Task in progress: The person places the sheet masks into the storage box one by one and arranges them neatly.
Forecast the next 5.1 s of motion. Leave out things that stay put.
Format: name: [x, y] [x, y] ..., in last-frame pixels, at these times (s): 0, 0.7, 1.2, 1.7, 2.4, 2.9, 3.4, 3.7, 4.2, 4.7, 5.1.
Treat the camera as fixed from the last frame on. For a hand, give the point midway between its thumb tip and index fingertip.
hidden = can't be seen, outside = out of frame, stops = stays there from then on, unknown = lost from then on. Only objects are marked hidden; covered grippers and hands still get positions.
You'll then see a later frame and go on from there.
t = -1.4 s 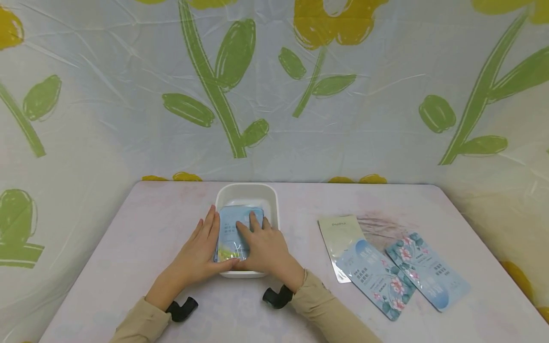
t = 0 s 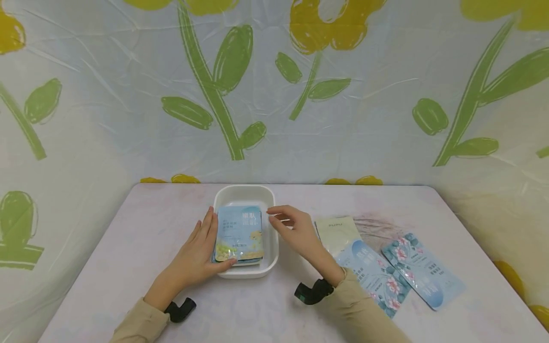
blue sheet mask packet with pink flowers: [374, 277] [374, 277] [374, 277] [372, 278] [371, 276] [373, 272] [365, 262] [363, 256] [352, 241] [331, 227] [309, 214]
right hand: [278, 215] [359, 226] [374, 258] [370, 260] [374, 258] [382, 246] [381, 241] [382, 238] [372, 227] [353, 214] [334, 201]

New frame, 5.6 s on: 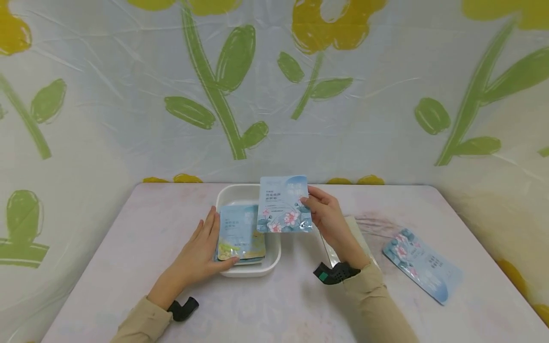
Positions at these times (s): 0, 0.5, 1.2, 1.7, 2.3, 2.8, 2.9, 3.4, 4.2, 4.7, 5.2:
blue sheet mask packet with pink flowers: [284, 205] [267, 210] [245, 219] [239, 228] stops
right hand: [311, 192] [294, 196] [269, 207] [266, 212] [262, 229] [262, 221] [261, 220] [262, 219] [327, 205] [357, 216] [356, 231]

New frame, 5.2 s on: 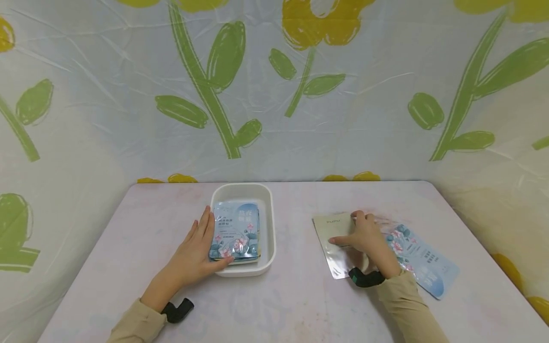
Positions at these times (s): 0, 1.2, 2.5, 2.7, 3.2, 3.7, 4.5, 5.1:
cream foil sheet mask packet: [343, 245] [339, 239] [326, 223] [324, 219] [309, 207] [281, 200] [234, 221] [233, 228]
right hand: [351, 228] [349, 223] [346, 210] [344, 206] [331, 195] [306, 189] [257, 209] [252, 220]

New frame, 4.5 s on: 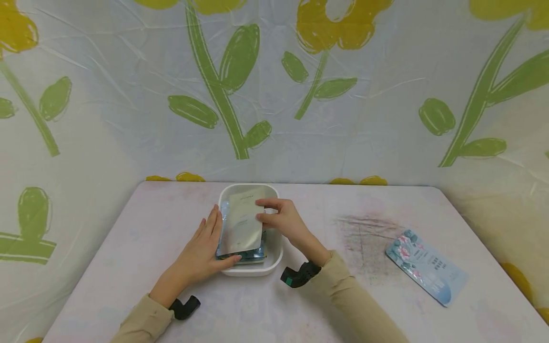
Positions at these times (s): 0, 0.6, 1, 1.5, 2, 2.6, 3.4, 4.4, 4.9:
right hand: [265, 210] [260, 221] [261, 218] [238, 235] [232, 238] [244, 225] [304, 210] [421, 230] [426, 253]

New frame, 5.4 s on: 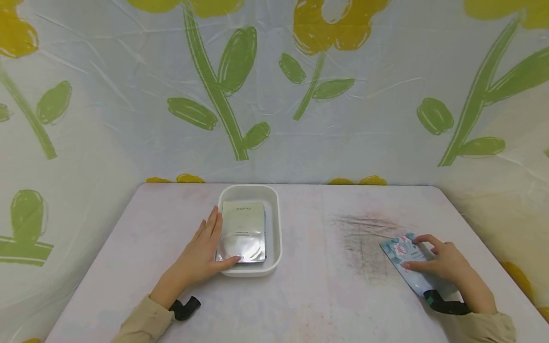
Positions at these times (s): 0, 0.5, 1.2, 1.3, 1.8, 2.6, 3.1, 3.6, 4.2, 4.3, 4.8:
blue sheet mask packet with pink flowers: [419, 268] [412, 268] [391, 242] [387, 240] [364, 225] [326, 206] [296, 204] [262, 214] [243, 223] [241, 224] [240, 229]
right hand: [421, 252] [418, 249] [405, 226] [401, 222] [383, 208] [343, 188] [315, 187] [282, 195] [264, 209] [262, 211] [255, 216]

